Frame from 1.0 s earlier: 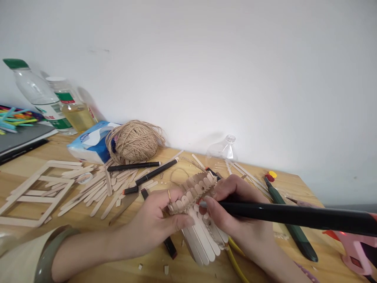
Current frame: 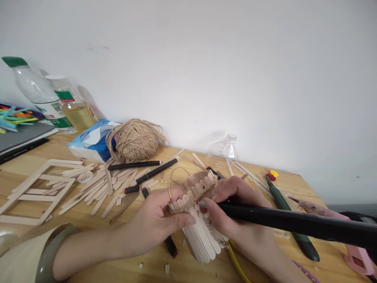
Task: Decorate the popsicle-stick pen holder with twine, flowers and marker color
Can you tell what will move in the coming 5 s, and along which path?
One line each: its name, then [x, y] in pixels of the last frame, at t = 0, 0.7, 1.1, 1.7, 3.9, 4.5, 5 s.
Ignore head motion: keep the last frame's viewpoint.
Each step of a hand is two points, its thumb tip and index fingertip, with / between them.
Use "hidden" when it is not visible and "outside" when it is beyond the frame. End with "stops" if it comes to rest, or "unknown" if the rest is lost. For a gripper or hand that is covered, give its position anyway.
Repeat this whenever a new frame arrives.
popsicle-stick pen holder: [198, 214] [197, 214] [197, 214] [201, 199] [198, 202] [198, 199] [189, 177]
black marker with orange tip: [295, 222] [290, 221] [291, 219] [320, 195] [297, 240] [305, 229] [325, 205]
left hand: [199, 216]/[195, 214] [200, 217]/[191, 217] [199, 214]/[193, 215] [194, 205]/[189, 204] [194, 208]/[192, 205] [193, 205]/[192, 203] [179, 177]/[180, 172]
right hand: [204, 200]/[216, 209] [202, 201]/[217, 215] [205, 200]/[221, 215] [273, 170]/[278, 173] [218, 196]/[235, 218] [226, 189]/[243, 210] [269, 174]/[288, 191]

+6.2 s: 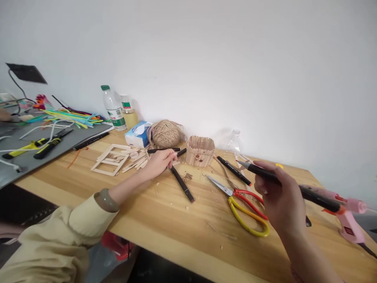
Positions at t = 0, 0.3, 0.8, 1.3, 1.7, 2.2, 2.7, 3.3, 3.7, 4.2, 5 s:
black marker with orange tip: [292, 186] [286, 186] [265, 180] [263, 175] [237, 179] [224, 206] [215, 221] [204, 220] [248, 191] [311, 217] [275, 224]
black marker cap with orange end: [163, 164] [163, 164] [163, 164] [163, 164] [157, 157] [181, 178] [182, 207] [183, 199] [286, 178] [361, 217] [328, 225]
black marker cap with orange end: [333, 206] [327, 200] [300, 195] hidden hidden hidden [248, 235] [223, 214] [211, 204] [193, 223] [204, 224]
left hand: [174, 153]/[176, 162] [182, 162]/[181, 157] [190, 170]/[190, 170] [164, 152]/[165, 154] [163, 156]/[162, 153] [181, 185]/[184, 178] [187, 220]/[189, 213] [184, 194]/[196, 177] [229, 235]/[217, 211] [198, 230]/[185, 229] [215, 236]/[202, 231]
right hand: [274, 166]/[258, 163] [264, 172]/[265, 175] [260, 174]/[253, 171] [271, 173]/[255, 164] [243, 190]/[237, 177] [222, 212]/[213, 198] [216, 228]/[211, 208] [201, 228]/[199, 234] [231, 197]/[232, 193] [278, 202]/[286, 219] [246, 200]/[250, 220]

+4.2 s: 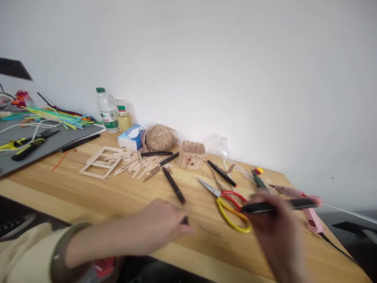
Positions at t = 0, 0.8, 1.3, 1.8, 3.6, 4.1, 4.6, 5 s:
black marker with orange tip: [277, 206] [251, 213] [241, 231] [164, 156] hidden hidden hidden hidden
black marker cap with orange end: [307, 203] [286, 210] [275, 229] [179, 153] hidden hidden hidden hidden
black marker cap with orange end: [184, 221] [194, 220] [198, 232] hidden hidden hidden hidden hidden
left hand: [189, 227]/[176, 227] [204, 230]/[192, 227] [209, 244]/[207, 238] [154, 163]/[153, 164] [185, 157]/[188, 153] [185, 153]/[186, 152] [181, 147]/[182, 145] [184, 148]/[183, 146]
right hand: [254, 196]/[260, 209] [230, 194]/[233, 212] [213, 210]/[215, 231] [209, 195]/[207, 195] unknown

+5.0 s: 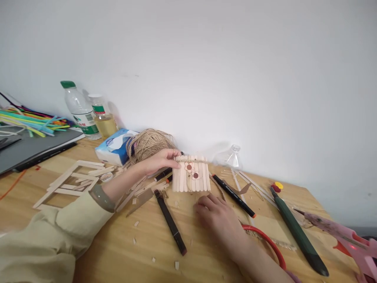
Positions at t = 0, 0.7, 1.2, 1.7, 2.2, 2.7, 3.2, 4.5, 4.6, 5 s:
popsicle-stick pen holder: [191, 174] [191, 176] [195, 179] [195, 180] [194, 181] [193, 184] [190, 177] [193, 168] stops
thin wooden stick sliver: hidden [203, 197] [198, 192] [199, 197] [198, 198] [198, 199] [205, 195] [204, 198] [204, 199] [206, 202]
left hand: [182, 167]/[180, 162] [179, 175]/[180, 171] [180, 180]/[182, 175] [179, 180]/[180, 175] [179, 183]/[186, 179] [178, 184]/[185, 180] [178, 181]/[177, 177] [203, 199]/[196, 203] [203, 199]/[195, 206] [201, 195]/[196, 205]
right hand: [201, 210]/[198, 215] [210, 219]/[202, 209] [211, 215]/[197, 204] [205, 217]/[199, 210] [203, 212]/[198, 207] [200, 208]/[199, 208] [213, 206]/[207, 205] [210, 202]/[202, 208] [210, 203]/[203, 208] [209, 200]/[207, 213]

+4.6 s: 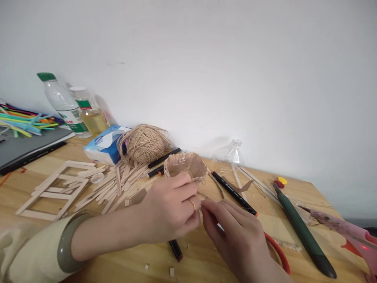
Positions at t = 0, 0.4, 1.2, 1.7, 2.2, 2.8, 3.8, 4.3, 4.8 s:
popsicle-stick pen holder: [186, 168] [186, 168] [186, 168] [186, 168] [186, 168] [193, 172] [204, 182] [203, 181] [202, 179]
thin wooden stick sliver: [200, 202] [202, 207] [206, 198] [206, 201] [212, 198] [215, 186] [217, 192] stops
left hand: [199, 202]/[191, 211] [196, 199]/[189, 211] [203, 194]/[208, 198] [199, 198]/[198, 201] [206, 193]/[198, 200] [192, 175]/[187, 178] [204, 181]/[199, 178] [202, 180]/[196, 179] [201, 179]/[196, 175]
right hand: [206, 207]/[199, 213] [205, 206]/[203, 220] [212, 202]/[206, 208] [211, 206]/[207, 213] [214, 203]/[212, 209] [220, 193]/[219, 193] [224, 200]/[225, 213] [222, 199]/[222, 212] [214, 196]/[224, 205]

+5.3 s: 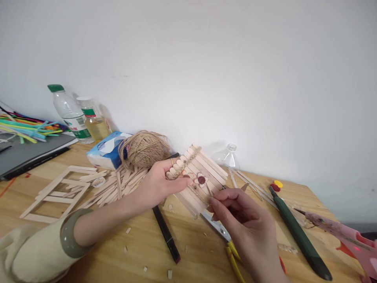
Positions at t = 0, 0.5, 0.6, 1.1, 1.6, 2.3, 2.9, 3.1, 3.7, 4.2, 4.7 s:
popsicle-stick pen holder: [197, 180] [196, 181] [196, 181] [197, 181] [196, 180] [196, 183] [193, 184] [188, 184] [180, 174] stops
thin wooden stick sliver: [209, 190] [207, 192] [207, 192] [207, 191] [206, 192] [203, 195] [196, 198] [195, 197] [197, 195] [199, 195] [197, 201]
left hand: [194, 179]/[190, 178] [194, 179]/[189, 178] [193, 180]/[188, 179] [193, 182]/[187, 180] [198, 184]/[197, 178] [195, 182]/[189, 183] [197, 192]/[193, 173] [195, 188]/[191, 173] [187, 190]/[188, 171] [200, 197]/[198, 201] [197, 203]/[193, 210]
right hand: [210, 197]/[213, 204] [210, 200]/[210, 207] [209, 200]/[210, 207] [209, 197]/[211, 205] [208, 192]/[221, 194] [203, 197]/[207, 177] [196, 201]/[200, 178] [195, 204]/[201, 177] [199, 198]/[204, 187] [201, 201]/[208, 196] [197, 211]/[194, 222]

